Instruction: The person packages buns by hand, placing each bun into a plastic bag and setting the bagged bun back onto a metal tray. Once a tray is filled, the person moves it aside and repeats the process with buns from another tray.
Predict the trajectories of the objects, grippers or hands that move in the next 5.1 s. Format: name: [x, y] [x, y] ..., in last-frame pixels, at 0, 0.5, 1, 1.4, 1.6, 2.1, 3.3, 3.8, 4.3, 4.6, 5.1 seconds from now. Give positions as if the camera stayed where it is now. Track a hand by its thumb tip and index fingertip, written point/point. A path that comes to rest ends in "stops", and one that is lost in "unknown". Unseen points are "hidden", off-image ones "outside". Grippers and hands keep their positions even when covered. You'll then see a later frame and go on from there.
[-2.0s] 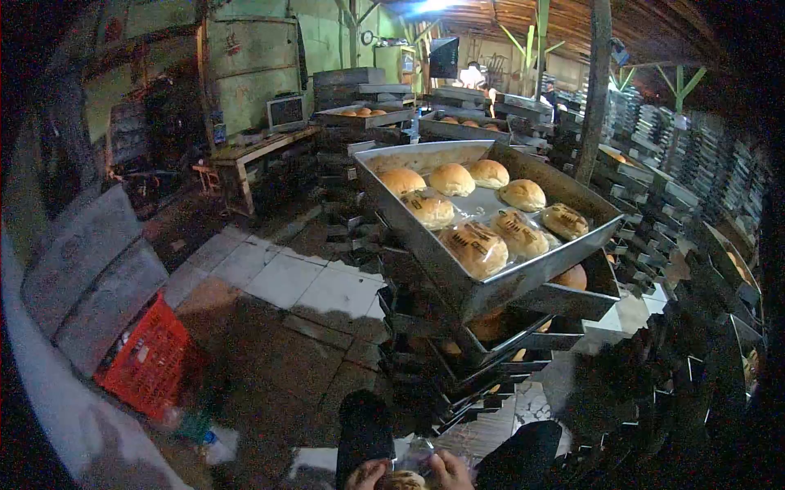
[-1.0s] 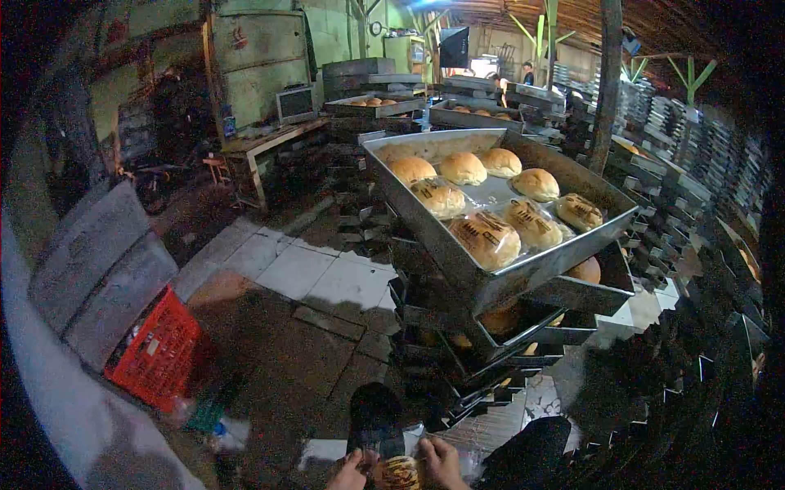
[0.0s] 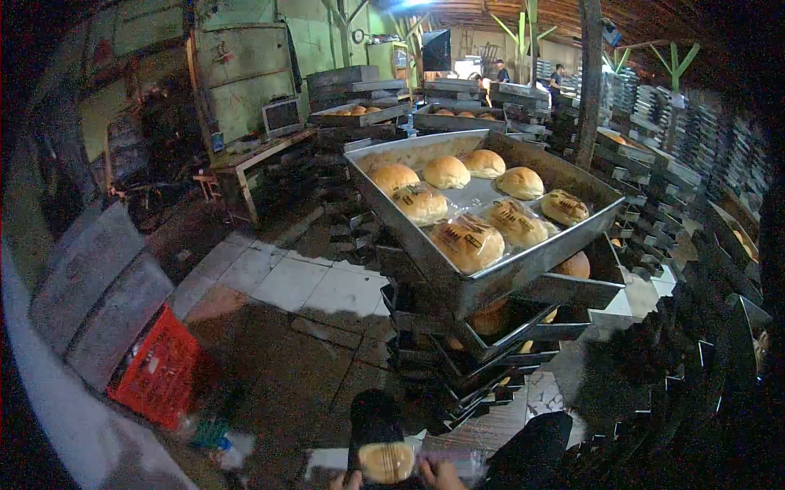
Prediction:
bun in printed plastic bag: [386, 462] [633, 353] [469, 205] stops
round golden bun: [520, 183] [520, 183] [520, 183] [520, 183] [520, 183] [520, 183] [513, 181] [497, 184] [557, 187] [712, 273] [501, 463]
clear printed plastic bag: hidden hidden hidden [443, 458] [440, 465] [438, 442] [438, 412] [437, 406] [442, 410] [447, 421] [438, 462]
left hand: [361, 472]/[360, 473] [328, 466]/[338, 466] [369, 455]/[374, 454] [426, 446]/[423, 440] [447, 480]/[450, 465] [425, 442]/[421, 440] [412, 438]/[418, 435] [420, 442]/[425, 437] [415, 433]/[422, 432] [411, 441]/[417, 438] [414, 462]/[415, 458]
right hand: [420, 461]/[423, 462] [580, 345]/[620, 297] [441, 466]/[437, 453] [451, 483]/[452, 469] [455, 467]/[454, 460] [527, 386]/[524, 391] [513, 181]/[514, 172] [470, 157]/[469, 156] [563, 168]/[561, 166] [694, 263]/[681, 249] [521, 439]/[516, 429]

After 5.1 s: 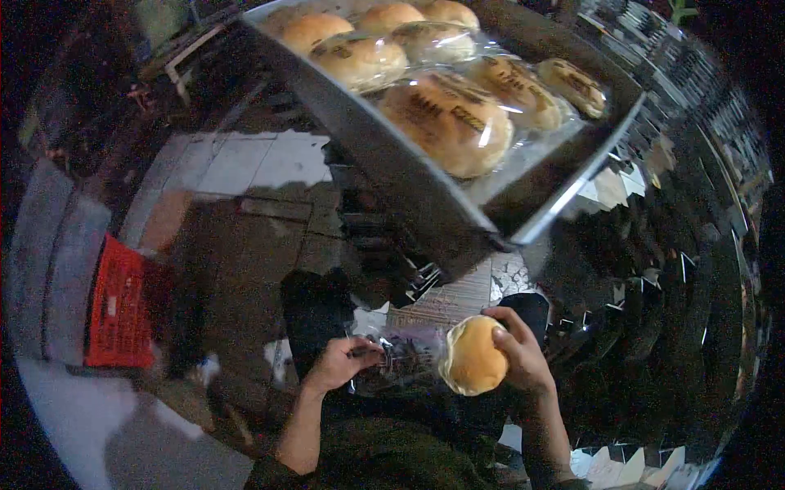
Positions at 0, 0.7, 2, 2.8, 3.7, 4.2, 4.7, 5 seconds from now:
round golden bun: [475, 355] [439, 338] [355, 301] [373, 393] [352, 365] [319, 316] [556, 320] [723, 288]
clear printed plastic bag: [402, 353] [395, 337] [369, 311] [374, 385] [348, 349] [320, 315] [551, 319] [722, 288]
left hand: [375, 354]/[376, 348] [325, 317]/[309, 308] [285, 298]/[321, 276] [318, 370]/[317, 363] [300, 361]/[301, 353] [275, 322]/[269, 306] unknown
right hand: [498, 329]/[491, 314] [451, 332]/[455, 310] [395, 367]/[399, 349] [363, 347]/[366, 351] [371, 349]/[378, 353] [345, 299]/[352, 297] unknown

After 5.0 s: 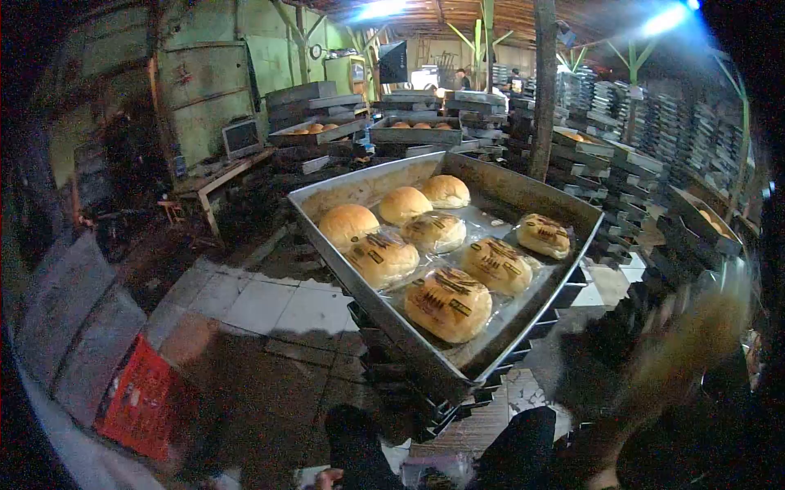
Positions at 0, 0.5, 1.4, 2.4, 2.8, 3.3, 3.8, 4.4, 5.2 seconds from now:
round golden bun: [699, 331] [493, 203] stops
round golden bun: [348, 225] [348, 225] [348, 225] [343, 218] [605, 341] [476, 472] [410, 456] [391, 451] [384, 441]
clear printed plastic bag: [699, 331] [493, 203] stops
clear printed plastic bag: hidden hidden [448, 461] [389, 433] [411, 468] [422, 479] [383, 412] [383, 457] [378, 460]
left hand: [320, 474]/[338, 470] [379, 460]/[385, 461] [428, 459]/[422, 457] [390, 448]/[398, 446] [391, 456]/[394, 454] [406, 472]/[408, 463] [379, 447]/[394, 436] [343, 437]/[374, 426] [345, 436]/[374, 423]
right hand: [630, 269]/[619, 245] [455, 465]/[455, 454] [487, 428]/[493, 429] [292, 203]/[313, 209] [574, 330]/[559, 316] [480, 465]/[476, 447] outside/[397, 453] outside outside

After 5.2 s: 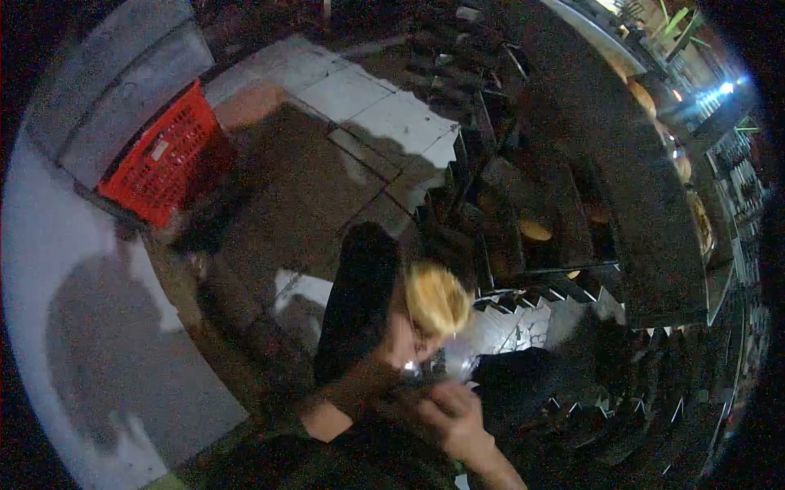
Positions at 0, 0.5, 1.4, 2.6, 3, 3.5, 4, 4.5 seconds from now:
round golden bun: [435, 299] [434, 283] [498, 332] [370, 315] [379, 344] [608, 44] [568, 47] [568, 47]
clear printed plastic bag: [432, 325] [434, 309] [462, 344] [368, 315] [377, 344] [605, 44] [568, 47] [568, 47]
left hand: [407, 274]/[449, 276] [393, 251]/[445, 248] [417, 318]/[435, 304] [338, 310]/[332, 309] [348, 351]/[350, 335] [419, 332]/[421, 317] [447, 312]/[446, 313] [466, 355]/[468, 341]
right hand: [425, 396]/[426, 390] [450, 364]/[458, 358] [482, 354]/[525, 301] [427, 342]/[428, 341] [410, 380]/[422, 360] unknown

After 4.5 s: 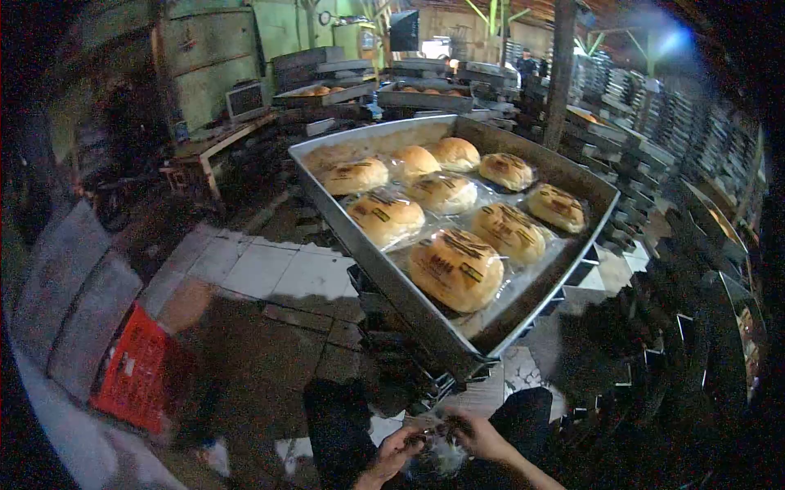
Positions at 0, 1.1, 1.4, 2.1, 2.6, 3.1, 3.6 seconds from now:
round golden bun: [415, 162] [415, 162] [415, 162] [420, 171] [426, 148] [627, 187] [538, 389]
round golden bun: [455, 154] [455, 154] [455, 154] [455, 154] [455, 154] [567, 204] [568, 209]
clear printed plastic bag: [434, 443] [423, 436] [398, 389] [402, 390] [406, 385] [421, 390] [430, 444]
left hand: [423, 441]/[425, 430] [379, 427]/[375, 432] [382, 405]/[386, 409] [383, 412]/[388, 407] [386, 414]/[395, 412] [391, 414]/[402, 416] [397, 428]/[400, 429]
right hand: [448, 425]/[444, 415] [514, 405]/[513, 394] [560, 119]/[553, 114] [378, 142]/[397, 152] [426, 103]/[430, 122] [646, 188]/[632, 172] [568, 361]/[545, 363]

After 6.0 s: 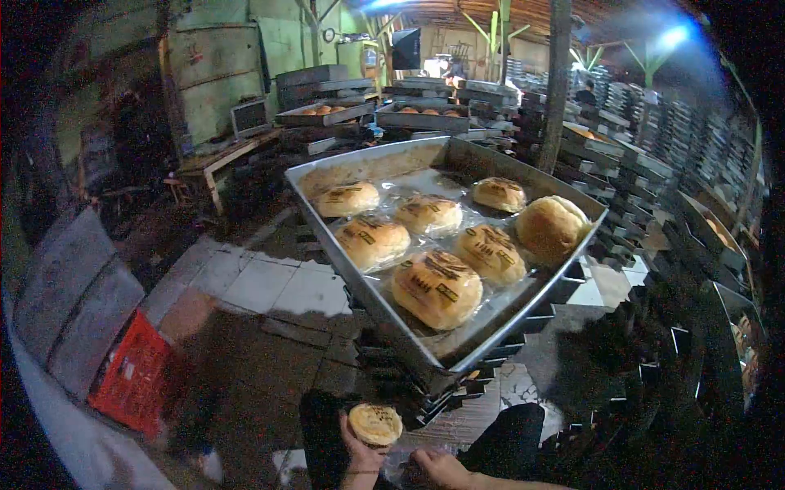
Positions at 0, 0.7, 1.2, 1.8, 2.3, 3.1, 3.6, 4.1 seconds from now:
round golden bun: [375, 424] [360, 423] [415, 425] [369, 470] [360, 426] [498, 132] [438, 177] [438, 177]
clear printed plastic bag: [381, 434] [368, 430] [403, 434] [370, 465] [360, 426] [498, 132] [438, 177] [438, 177]
left hand: [337, 413]/[364, 401] [338, 415]/[364, 404] [366, 443]/[379, 427] [344, 453]/[348, 459] [325, 431]/[325, 436] [363, 448]/[371, 439] [389, 431]/[387, 427] [398, 457]/[401, 444]
right hand: [415, 465]/[419, 455] [428, 459]/[423, 455] [427, 441]/[438, 409] [396, 451]/[402, 454] [388, 423]/[393, 427] [620, 240]/[632, 227] [417, 482]/[411, 468] [446, 444]/[440, 438]

